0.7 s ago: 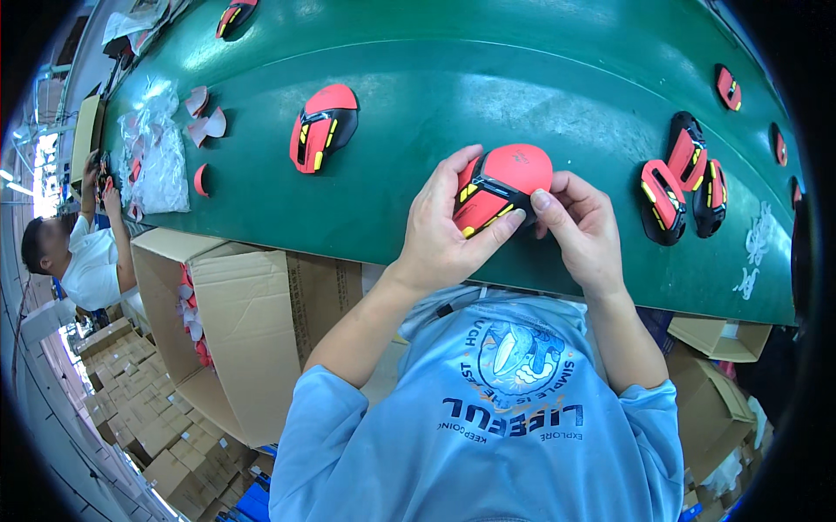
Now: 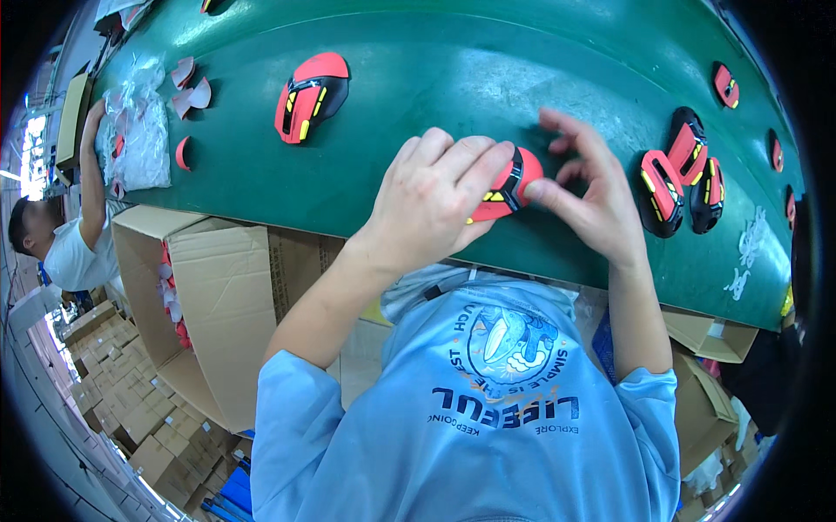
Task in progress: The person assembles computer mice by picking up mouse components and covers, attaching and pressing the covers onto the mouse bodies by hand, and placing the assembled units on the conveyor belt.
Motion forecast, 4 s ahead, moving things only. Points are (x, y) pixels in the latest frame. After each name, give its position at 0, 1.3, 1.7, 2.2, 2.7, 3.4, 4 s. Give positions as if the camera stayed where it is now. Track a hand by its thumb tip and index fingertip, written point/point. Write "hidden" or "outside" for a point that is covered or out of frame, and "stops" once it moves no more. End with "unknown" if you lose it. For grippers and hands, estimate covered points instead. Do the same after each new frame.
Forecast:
red and black mouse shell with yellow buttons: (499, 184) outside outside outside hidden hidden hidden
red and black mouse shell with yellow buttons: (312, 97) (313, 97) (427, 160) (452, 164) (446, 213) (430, 214) (431, 229)
left hand: (487, 214)/(505, 151) (346, 92)/(301, 72) (358, 176)/(426, 98) (497, 278)/(467, 238) (398, 195)/(432, 153) (367, 189)/(417, 170) (347, 220)/(423, 178)
right hand: (531, 179)/(543, 114) (535, 147)/(511, 129) (426, 233)/(430, 172) (488, 215)/(469, 150) (485, 205)/(485, 186) (477, 214)/(483, 199) (478, 222)/(488, 211)

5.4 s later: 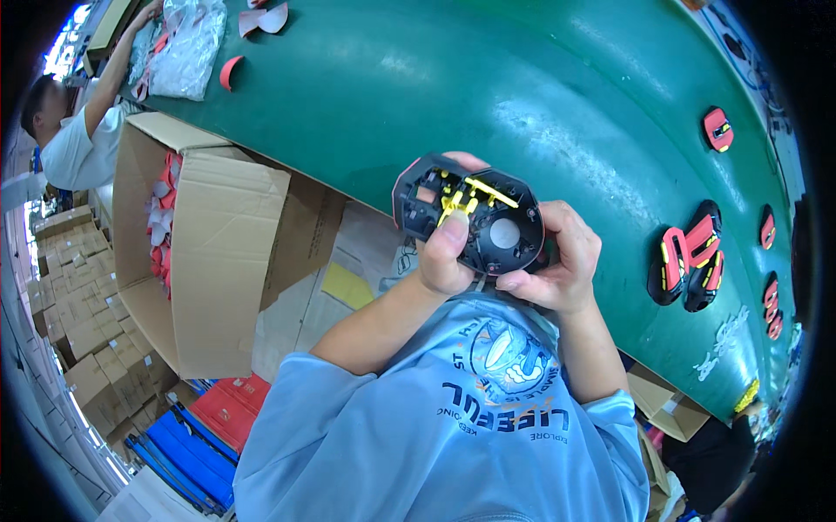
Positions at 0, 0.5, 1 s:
red and black mouse shell with yellow buttons: (469, 214) (478, 210) (486, 234)
left hand: (459, 221)/(473, 153) (478, 211)/(474, 152) (493, 244)/(499, 190)
right hand: (481, 293)/(520, 204) (486, 267)/(531, 187) (521, 230)/(542, 201)

